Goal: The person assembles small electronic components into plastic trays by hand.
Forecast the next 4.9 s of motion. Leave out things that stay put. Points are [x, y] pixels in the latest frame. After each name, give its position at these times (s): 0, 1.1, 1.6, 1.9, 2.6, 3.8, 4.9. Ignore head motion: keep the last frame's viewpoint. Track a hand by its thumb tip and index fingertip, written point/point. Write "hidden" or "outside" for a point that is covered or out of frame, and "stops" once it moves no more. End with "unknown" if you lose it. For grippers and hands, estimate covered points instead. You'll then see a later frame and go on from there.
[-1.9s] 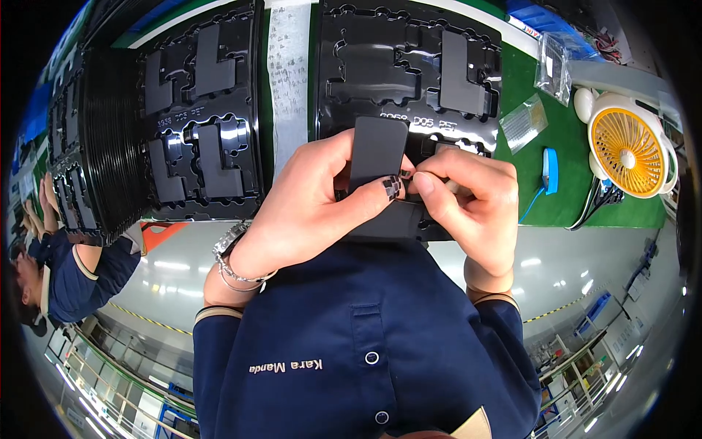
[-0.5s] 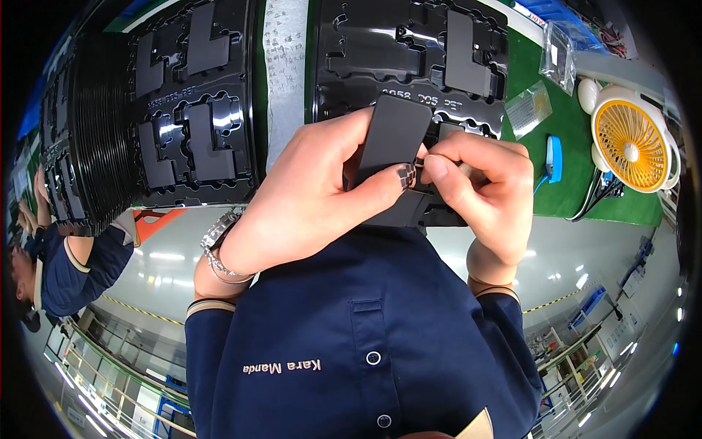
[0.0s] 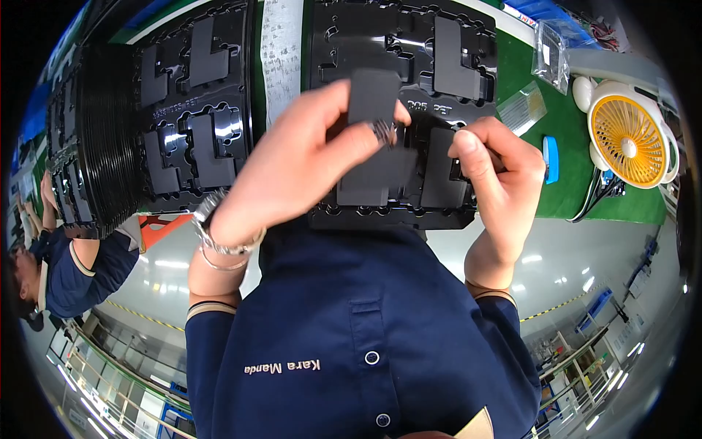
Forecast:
dark L-shaped flat component: [373, 126] [359, 51] stops
dark L-shaped flat component: [451, 64] [451, 64] [451, 64] [451, 64] [463, 74] [418, 140] [447, 55]
left hand: [378, 128]/[394, 114] [427, 147]/[421, 112] [432, 153]/[428, 118] [428, 118]/[434, 99] [452, 57]/[462, 41] [431, 154]/[442, 127] [457, 44]/[466, 12]
right hand: [448, 137]/[455, 147] [426, 150]/[427, 149] [430, 154]/[433, 155] [451, 148]/[456, 151] [509, 148]/[503, 156] [453, 140]/[451, 145] [517, 139]/[504, 144]

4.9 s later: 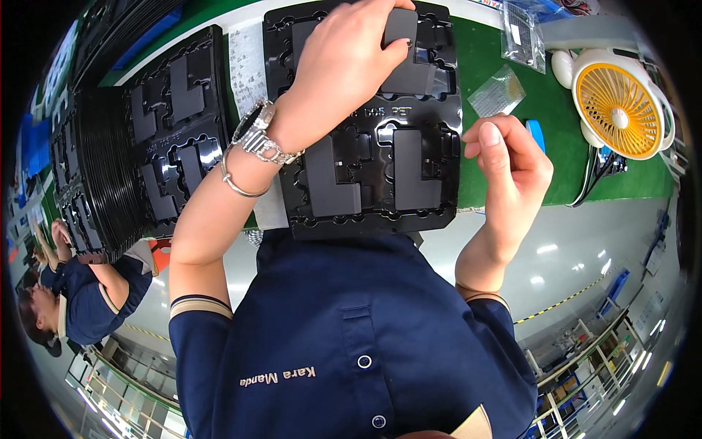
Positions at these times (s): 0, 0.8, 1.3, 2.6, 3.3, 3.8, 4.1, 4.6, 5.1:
dark L-shaped flat component: [327, 184] [327, 184] [327, 184] [316, 180] [318, 179] [318, 179] [318, 179] [317, 163] [317, 144]
left hand: [406, 43]/[410, 8] [399, 155]/[404, 102] [313, 151]/[326, 124] [335, 184]/[340, 160] [337, 186]/[342, 158] [337, 187]/[342, 158] [337, 186]/[340, 159] [322, 164]/[314, 125] [313, 172]/[320, 127]
right hand: [480, 127]/[469, 135] [401, 154]/[402, 155] [408, 160]/[412, 166] [358, 170]/[361, 174] [358, 167]/[362, 171] [359, 168]/[363, 172] [357, 168]/[364, 169] [398, 143]/[400, 152] [391, 154]/[389, 165]

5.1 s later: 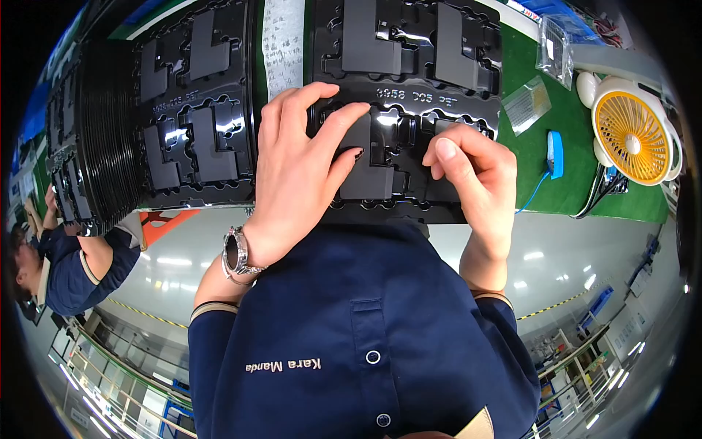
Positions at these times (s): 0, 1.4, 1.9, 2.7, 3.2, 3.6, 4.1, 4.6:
dark L-shaped flat component: [441, 181] [441, 181] [448, 165] [429, 166] [426, 165] [424, 165] [439, 177] [447, 169]
left hand: [340, 151]/[359, 104] [418, 167]/[439, 133] [441, 159]/[471, 132] [441, 180]/[446, 164] [434, 176]/[438, 163] [430, 176]/[433, 163] [423, 195]/[427, 172] [321, 144]/[303, 96]
right hand: [435, 143]/[429, 155] [479, 159]/[476, 167] [509, 161]/[499, 171] [460, 170]/[457, 175] [456, 166]/[453, 171] [456, 167]/[454, 171] [446, 163]/[453, 144] [457, 90]/[470, 69]

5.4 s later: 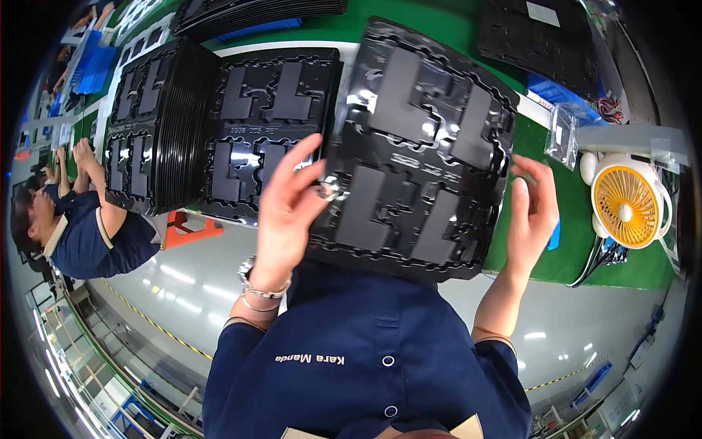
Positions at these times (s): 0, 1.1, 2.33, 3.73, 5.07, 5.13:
black plastic tray: [415, 159] [437, 171] stops
dark L-shaped flat component: [397, 101] [415, 126] [415, 126] [416, 138] stops
dark L-shaped flat component: [362, 214] [397, 223] stops
left hand: [324, 192]/[315, 141] [244, 154]/[227, 127] [398, 228]/[425, 177] [419, 151]/[426, 144] [420, 160]/[428, 154] [424, 157]/[432, 151]
right hand: [515, 181]/[514, 162] [466, 182]/[464, 171] [408, 229]/[417, 236] [451, 154]/[452, 157] [448, 154]/[453, 160] [458, 154]/[462, 159]

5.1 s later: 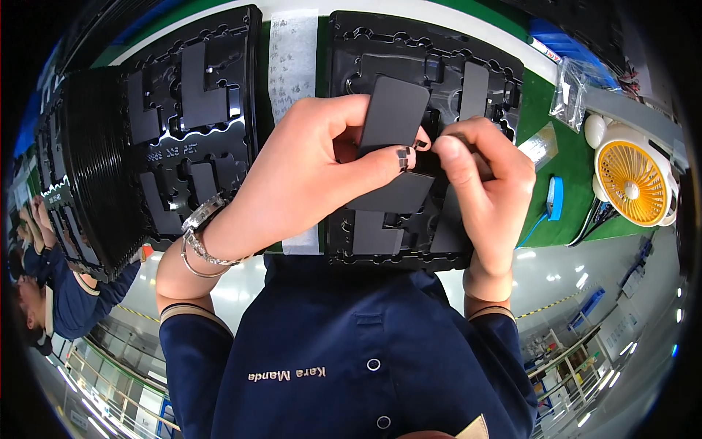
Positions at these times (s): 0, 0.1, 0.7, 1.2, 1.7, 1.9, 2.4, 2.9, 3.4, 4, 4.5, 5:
dark L-shaped flat component: [387, 143] [390, 139] [383, 100] stops
dark L-shaped flat component: [474, 94] [474, 94] [474, 94] [474, 94] [474, 94] [474, 94] [474, 94] [483, 111] [457, 192] [446, 187] [443, 186] [454, 150]
left hand: [398, 158]/[408, 142] [403, 155]/[415, 140] [362, 78]/[393, 33] [456, 185]/[472, 127] [468, 187]/[477, 134] [467, 186]/[480, 136] [456, 94]/[481, 74] [474, 124]/[491, 88] [475, 208]/[474, 193] [444, 206]/[456, 183] [443, 205]/[452, 184] [456, 139]/[468, 118]
right hand: [438, 141]/[444, 146] [452, 140]/[456, 143] [482, 167]/[480, 170] [453, 184]/[453, 183] [452, 183]/[457, 184] [456, 184]/[460, 186] [503, 178]/[505, 188] [527, 180]/[522, 187] [488, 196]/[485, 196] [477, 193]/[473, 196] [477, 192]/[472, 195] [527, 185]/[515, 187]

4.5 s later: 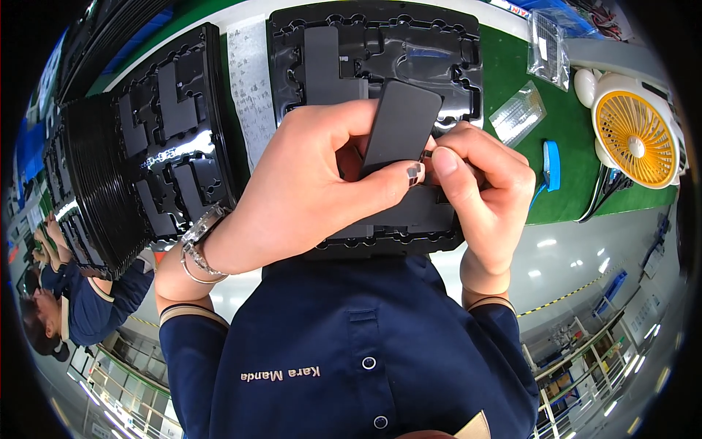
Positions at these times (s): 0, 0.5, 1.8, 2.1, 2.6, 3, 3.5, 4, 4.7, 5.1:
dark L-shaped flat component: [395, 154] [410, 118] [428, 82] stops
dark L-shaped flat component: [349, 230] [349, 230] [349, 230] [349, 230] [338, 221] [320, 219] [321, 216] [329, 212] [322, 189] [344, 210]
left hand: [396, 173]/[405, 150] [405, 104]/[420, 82] [403, 188]/[414, 170] [325, 190]/[338, 163] [345, 222]/[347, 177] [345, 220]/[356, 200] [345, 222]/[353, 199] [345, 223]/[353, 199] [332, 201]/[325, 154] [336, 200]/[350, 157]
right hand: [433, 154]/[430, 158] [496, 139]/[486, 146] [427, 187]/[437, 188] [437, 186]/[445, 194] [408, 198]/[414, 203] [377, 205]/[378, 206] [368, 208]/[370, 208] unknown

